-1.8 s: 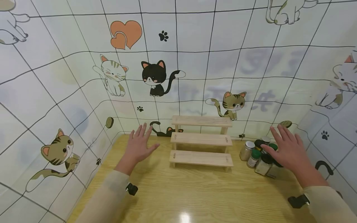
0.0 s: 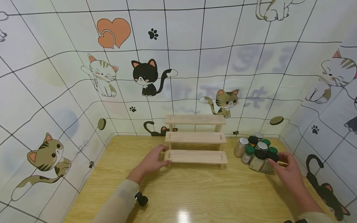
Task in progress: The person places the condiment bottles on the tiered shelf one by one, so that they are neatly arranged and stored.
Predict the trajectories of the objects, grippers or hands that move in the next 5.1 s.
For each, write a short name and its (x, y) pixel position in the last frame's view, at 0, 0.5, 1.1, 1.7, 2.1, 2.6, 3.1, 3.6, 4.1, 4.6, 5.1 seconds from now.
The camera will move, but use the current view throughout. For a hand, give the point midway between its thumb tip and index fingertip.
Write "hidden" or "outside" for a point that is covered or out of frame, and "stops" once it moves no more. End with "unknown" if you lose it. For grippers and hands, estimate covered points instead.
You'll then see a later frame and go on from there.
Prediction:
black-lidded jar of greenish spice: (269, 164) (269, 163) (274, 160) (268, 150) (256, 140) (237, 130) (224, 122) (205, 112) (190, 110) (181, 111) (177, 111)
right hand: (276, 156) (276, 157) (282, 153) (277, 142) (264, 132) (241, 121) (226, 114) (207, 104) (191, 102) (182, 102) (177, 103)

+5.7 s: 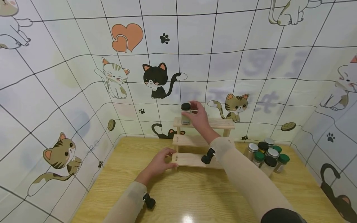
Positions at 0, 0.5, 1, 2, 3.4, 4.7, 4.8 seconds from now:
black-lidded jar of white seasoning: (268, 166) (268, 166) (268, 166) (268, 166) (267, 168) (255, 152) (252, 151)
right hand: (188, 107) (200, 118) (219, 133) (267, 154) (270, 164) (257, 148) (253, 146)

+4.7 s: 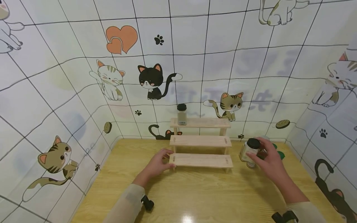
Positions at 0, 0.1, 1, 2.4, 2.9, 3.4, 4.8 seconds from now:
black-lidded jar of white seasoning: (250, 150) (247, 149) (218, 122) (202, 115) stops
right hand: (253, 146) (249, 144) (219, 119) (204, 109) (211, 115) (235, 131) (257, 153)

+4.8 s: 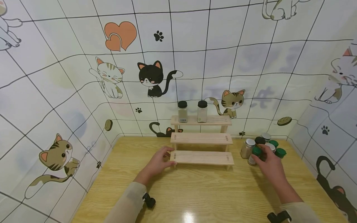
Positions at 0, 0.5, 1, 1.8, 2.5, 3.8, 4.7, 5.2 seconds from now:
green-capped bottle with white and red label: (254, 155) (254, 156) (254, 154) (248, 140) (236, 119) (219, 111) stops
right hand: (258, 150) (258, 152) (257, 149) (250, 134) (240, 113) (221, 105) (228, 114) (246, 127)

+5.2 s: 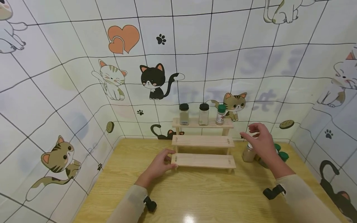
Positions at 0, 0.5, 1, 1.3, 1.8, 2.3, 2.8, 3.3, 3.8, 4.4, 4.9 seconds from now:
green-capped bottle of brown spice: (283, 157) (283, 157) (283, 157) (283, 157) (280, 161) (282, 157) (264, 146) (235, 139) (209, 135) (189, 134) (183, 134)
right hand: (247, 129) (273, 141) (285, 150) (284, 153) (286, 155) (288, 150) (267, 139) (236, 131) (210, 129) (189, 129) (183, 128)

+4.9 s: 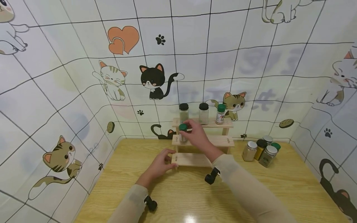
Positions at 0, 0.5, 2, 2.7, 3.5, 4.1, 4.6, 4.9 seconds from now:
silver-lidded jar of tan powder: (249, 151) (249, 151) (249, 151) (249, 151) (249, 151) (248, 150) (248, 147) (249, 143)
right hand: (183, 128) (182, 128) (222, 138) (249, 142) (251, 145) (251, 144) (252, 139) (251, 134)

